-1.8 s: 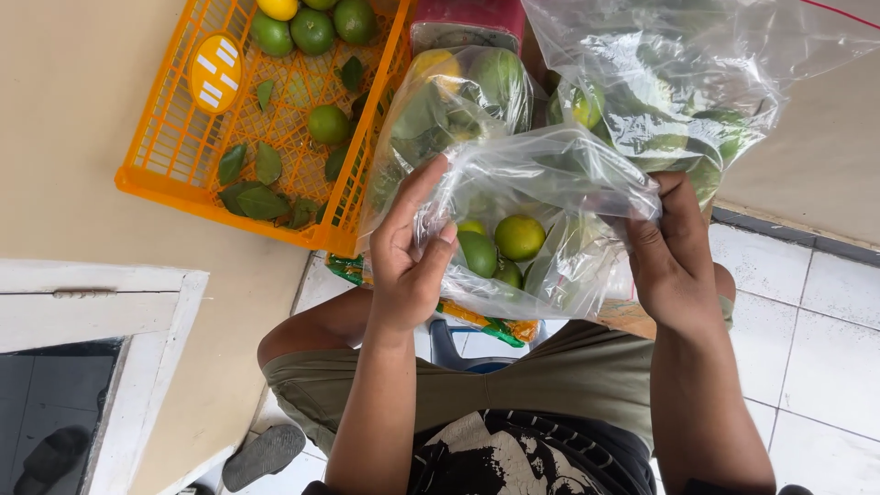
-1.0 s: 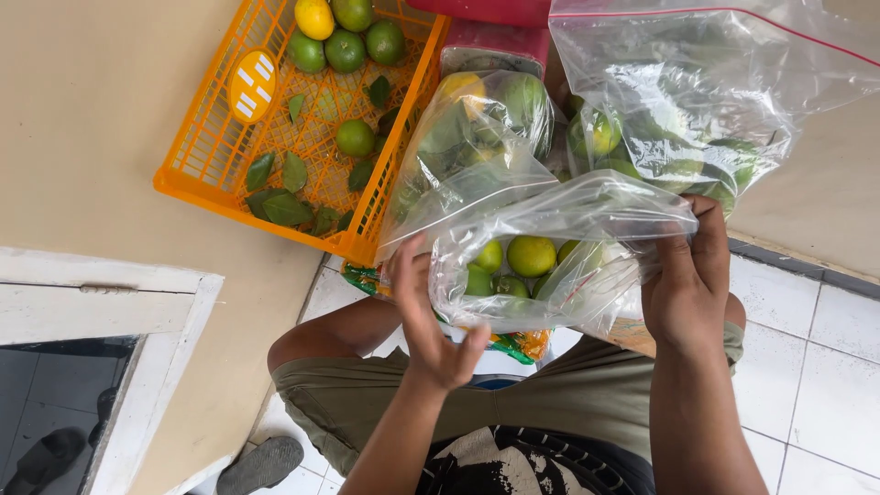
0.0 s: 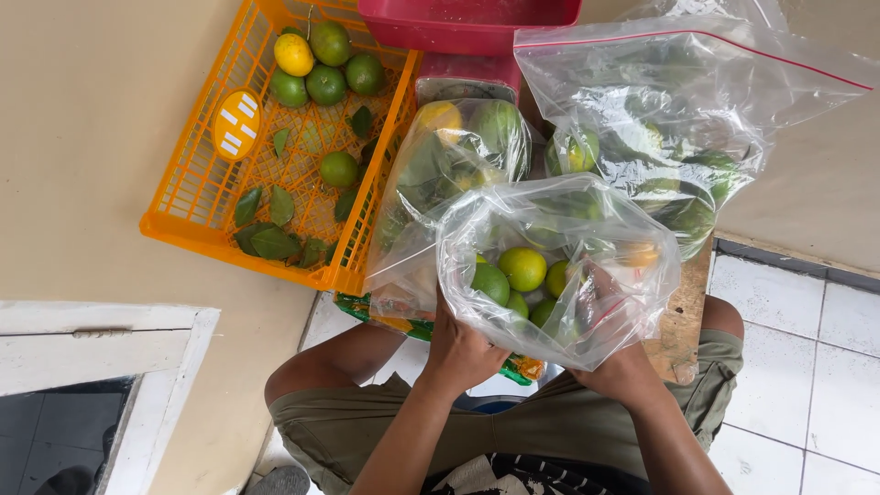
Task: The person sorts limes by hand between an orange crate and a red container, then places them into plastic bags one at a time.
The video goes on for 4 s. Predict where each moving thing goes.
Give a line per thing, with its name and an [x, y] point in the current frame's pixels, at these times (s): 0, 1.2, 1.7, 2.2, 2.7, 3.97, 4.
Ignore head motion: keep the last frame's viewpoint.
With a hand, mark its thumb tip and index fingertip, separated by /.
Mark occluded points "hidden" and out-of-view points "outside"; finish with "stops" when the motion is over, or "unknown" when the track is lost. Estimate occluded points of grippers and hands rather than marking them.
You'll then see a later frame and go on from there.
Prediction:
open clear plastic bag of limes: [555, 269] [567, 244] [564, 257] [557, 261] stops
left hand: [528, 335]/[452, 270] [520, 328]/[464, 258] [516, 337]/[457, 269] [513, 338]/[453, 273] [512, 350]/[441, 282] [302, 181]/[301, 148] [304, 182]/[302, 148]
right hand: [566, 357]/[618, 277] [549, 327]/[572, 254] [559, 332]/[590, 286] [640, 333]/[629, 337] [643, 373]/[622, 367] [309, 161]/[324, 151] [311, 152]/[326, 142]

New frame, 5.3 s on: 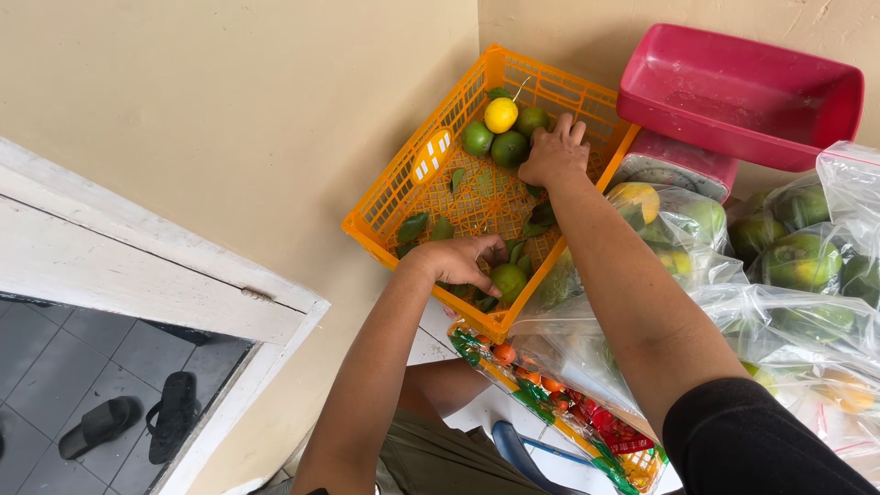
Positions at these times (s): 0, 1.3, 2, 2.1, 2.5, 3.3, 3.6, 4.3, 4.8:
green lime with long stem: [549, 142] [506, 192] [485, 171] [483, 176] [496, 173] [488, 184] stops
green lime: [509, 148] [460, 190] [437, 179] [437, 179] [446, 184] [439, 184] [427, 181] [432, 178] [440, 178]
green lime: [507, 282] [481, 289] stops
left hand: [499, 295]/[505, 261] [473, 210]/[452, 182] [466, 193]/[432, 158] [465, 196]/[437, 159] [474, 205]/[449, 165] [464, 205]/[445, 167] [450, 171]/[438, 168] [461, 183]/[418, 164] [453, 192]/[437, 159]
right hand: [526, 169]/[541, 140] [492, 205]/[506, 175] [475, 156]/[490, 125] [460, 187]/[492, 140] [475, 197]/[480, 170] [468, 207]/[473, 184] [472, 199]/[473, 185] [470, 212]/[485, 164] [467, 199]/[477, 168]

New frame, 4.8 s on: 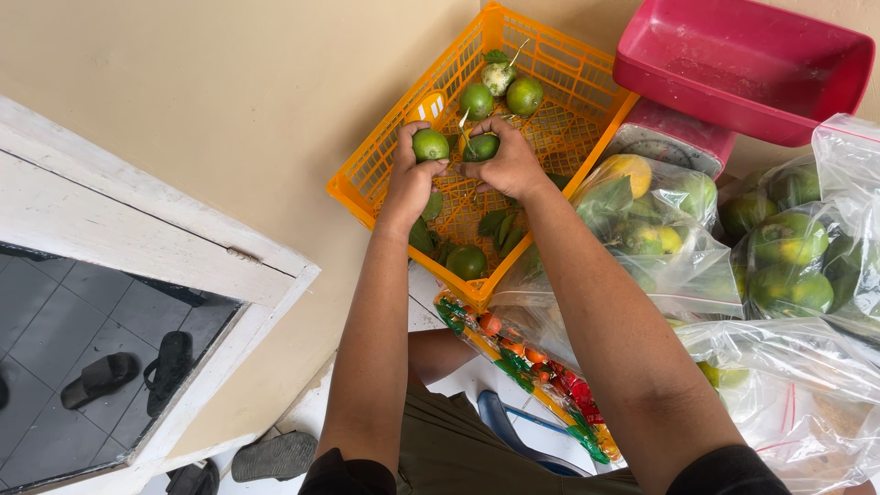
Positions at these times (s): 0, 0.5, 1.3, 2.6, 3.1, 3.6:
open clear plastic bag of limes: [781, 401] [781, 401] [781, 401] [781, 401] [781, 401] [602, 446]
green lime with long stem: [481, 147] [480, 147] [493, 137] [471, 77] [666, 9] hidden
green lime: [430, 146] [433, 151] [438, 151] [449, 194] stops
left hand: [443, 160]/[428, 126] [455, 152]/[421, 135] [448, 148]/[448, 133] [455, 197]/[448, 180] [409, 279]/[387, 262] [562, 419]/[568, 380]
right hand: [457, 168]/[470, 137] [461, 169]/[475, 136] [470, 147]/[481, 130] [445, 111]/[461, 54] [626, 37]/outside [694, 87]/[700, 84]

